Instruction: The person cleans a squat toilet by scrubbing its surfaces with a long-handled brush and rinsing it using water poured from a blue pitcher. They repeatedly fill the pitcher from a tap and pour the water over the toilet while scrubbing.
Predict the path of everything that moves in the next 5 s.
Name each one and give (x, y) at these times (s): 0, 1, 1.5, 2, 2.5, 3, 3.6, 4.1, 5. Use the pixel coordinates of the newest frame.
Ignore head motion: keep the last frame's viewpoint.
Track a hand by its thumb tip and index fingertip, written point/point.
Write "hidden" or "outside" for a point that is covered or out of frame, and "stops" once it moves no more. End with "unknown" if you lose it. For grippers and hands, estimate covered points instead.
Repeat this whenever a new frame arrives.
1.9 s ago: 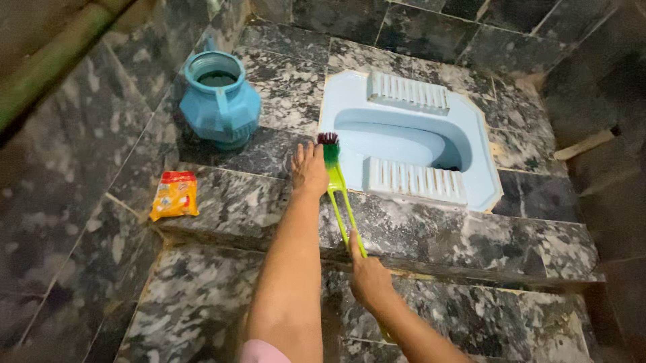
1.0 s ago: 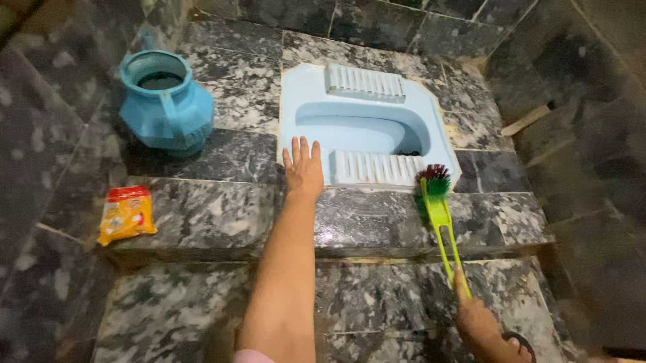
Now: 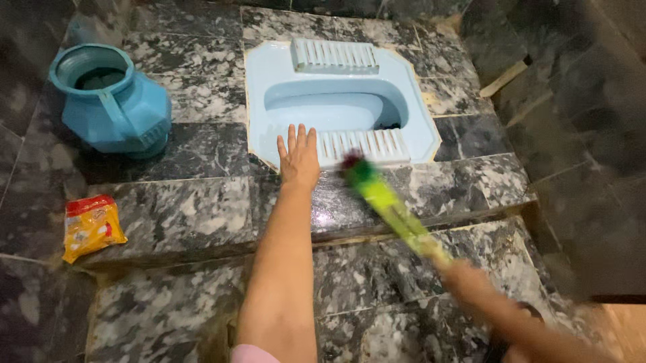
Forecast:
lime green long-handled brush: (412, 230) (417, 226) (436, 189) (492, 189) (515, 167) (481, 120) (452, 136) (436, 100) (393, 72)
left hand: (307, 153)/(310, 128) (363, 154)/(370, 132) (402, 154)/(408, 135) (405, 151)/(415, 128) (416, 158)/(418, 133) (439, 139)/(445, 117) (448, 72)/(448, 59) (415, 76)/(414, 67) (378, 63)/(376, 49)
right hand: (445, 273)/(455, 273) (439, 293)/(446, 261) (444, 247)/(450, 212) (522, 226)/(511, 190) (516, 200)/(522, 167) (487, 149)/(488, 123) (468, 166)/(462, 143) (459, 122)/(451, 101) (393, 103)/(394, 97)

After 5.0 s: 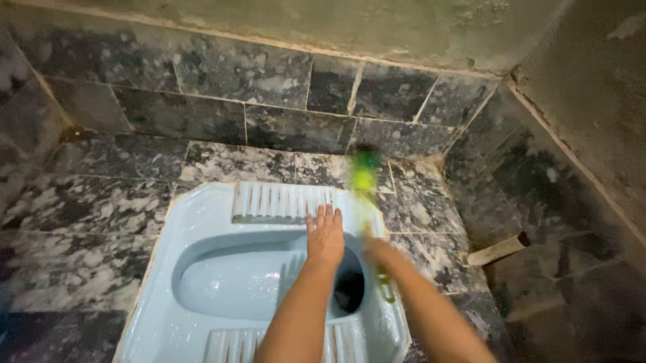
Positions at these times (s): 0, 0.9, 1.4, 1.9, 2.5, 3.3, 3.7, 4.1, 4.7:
lime green long-handled brush: (367, 217) (348, 205) (482, 268) (448, 231) outside (417, 301) (435, 269) (270, 204) (274, 197)
left hand: (335, 229)/(335, 209) (317, 221)/(312, 193) (350, 232)/(352, 213) (345, 238)/(350, 221) (369, 253)/(374, 238) (350, 254)/(355, 237) (316, 236)/(320, 218) (226, 253)/(230, 229) (172, 214)/(174, 186)
right hand: (364, 255)/(367, 244) (341, 248)/(352, 217) (487, 320)/(487, 278) (449, 280)/(455, 253) outside (428, 359)/(428, 309) (433, 328)/(434, 281) (297, 234)/(287, 202) (289, 214)/(278, 189)

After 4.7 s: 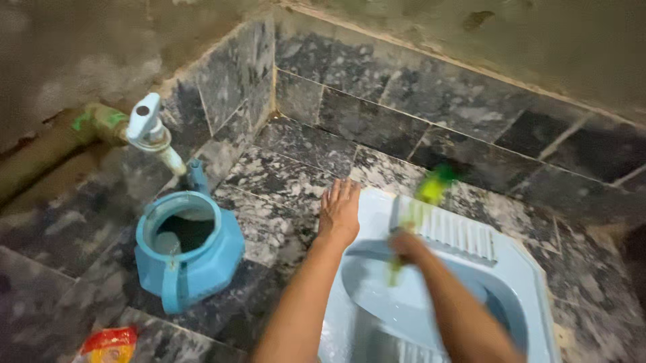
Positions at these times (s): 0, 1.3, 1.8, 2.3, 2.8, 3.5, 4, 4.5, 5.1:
lime green long-handled brush: (414, 217) (356, 187) (338, 202) (304, 217) (183, 362) stops
blue plastic pitcher: (190, 252) (190, 252) (190, 252) (200, 234) (214, 227) (217, 215) (215, 221) (207, 266) (229, 257)
pale blue tap handle: (143, 115) (143, 115) (143, 115) (143, 115) (143, 115) (116, 133) (124, 120) stops
left hand: (349, 209)/(356, 185) (270, 193)/(267, 174) (209, 245)/(192, 208) (177, 274)/(162, 243) (208, 255)/(193, 239) (217, 230)/(205, 216) (213, 238)/(200, 223) (185, 283)/(169, 273) (213, 259)/(198, 249)
right hand: (418, 237)/(411, 209) (365, 220)/(351, 191) (347, 238)/(342, 200) (311, 249)/(315, 212) (179, 106)/(204, 114) (156, 134)/(122, 148) (154, 112)/(131, 76) (271, 167)/(259, 173) (260, 171)/(250, 178)

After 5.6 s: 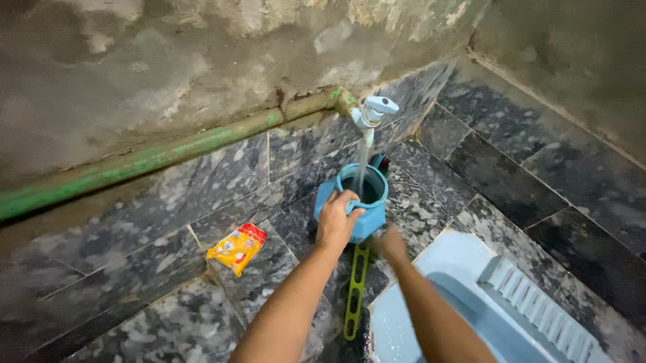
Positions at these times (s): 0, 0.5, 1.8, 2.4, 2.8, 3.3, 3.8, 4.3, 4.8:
lime green long-handled brush: (361, 254) (432, 235) (445, 175) (496, 240) (470, 272) (501, 335) (490, 341) (407, 351) outside
left hand: (363, 212)/(354, 200) (354, 230)/(358, 215) (381, 207)/(392, 178) (379, 204)/(389, 177) (385, 223)/(394, 198) (399, 260)/(401, 237) (377, 261)/(383, 240) (341, 263)/(356, 246) (337, 264)/(353, 248)
right hand: (372, 233)/(378, 223) (418, 242)/(432, 228) (424, 210)/(434, 180) (470, 267)/(474, 265) (441, 283)/(440, 265) (434, 287)/(433, 263) (433, 282)/(434, 261) (409, 314)/(414, 286) (381, 342)/(383, 310)

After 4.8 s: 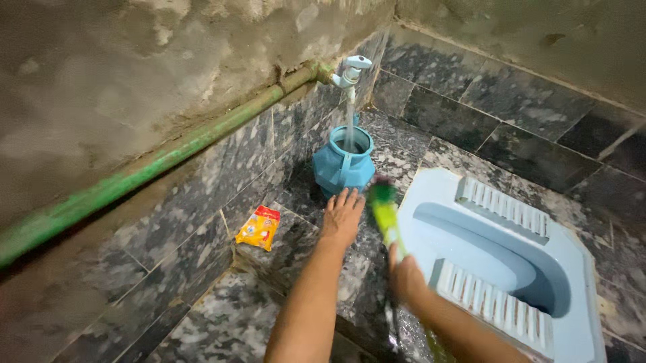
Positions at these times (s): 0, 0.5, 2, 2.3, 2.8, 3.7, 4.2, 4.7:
lime green long-handled brush: (398, 252) (383, 287) (403, 278) (429, 239) (446, 240) (491, 230) (549, 254) (580, 306)
left hand: (351, 214)/(360, 198) (338, 211)/(345, 196) (380, 234)/(387, 216) (398, 231)/(405, 216) (400, 230)/(410, 207) (426, 224)/(437, 204) (511, 238)/(513, 221) (507, 223)/(510, 209)
right hand: (401, 273)/(395, 248) (405, 327)/(390, 295) (405, 315)/(405, 284) (419, 252)/(427, 228) (440, 246)/(445, 232) (495, 244)/(493, 224) (543, 254)/(549, 237) (583, 336)/(575, 309)

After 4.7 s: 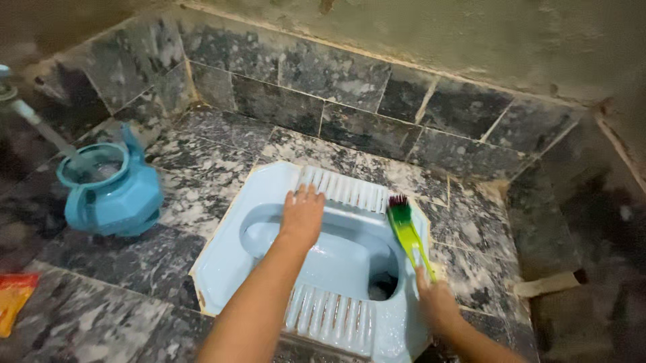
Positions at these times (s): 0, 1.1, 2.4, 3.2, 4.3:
lime green long-handled brush: (424, 264) (403, 248) (351, 252) (375, 252) (321, 244)
left hand: (315, 211)/(320, 193) (226, 209)/(242, 185) (262, 223)/(273, 208) (257, 216)/(266, 201) (234, 209)/(244, 202)
right hand: (428, 293)/(420, 268) (384, 273)/(385, 251) (329, 253)/(328, 251) (353, 250)/(351, 250) (300, 253)/(287, 242)

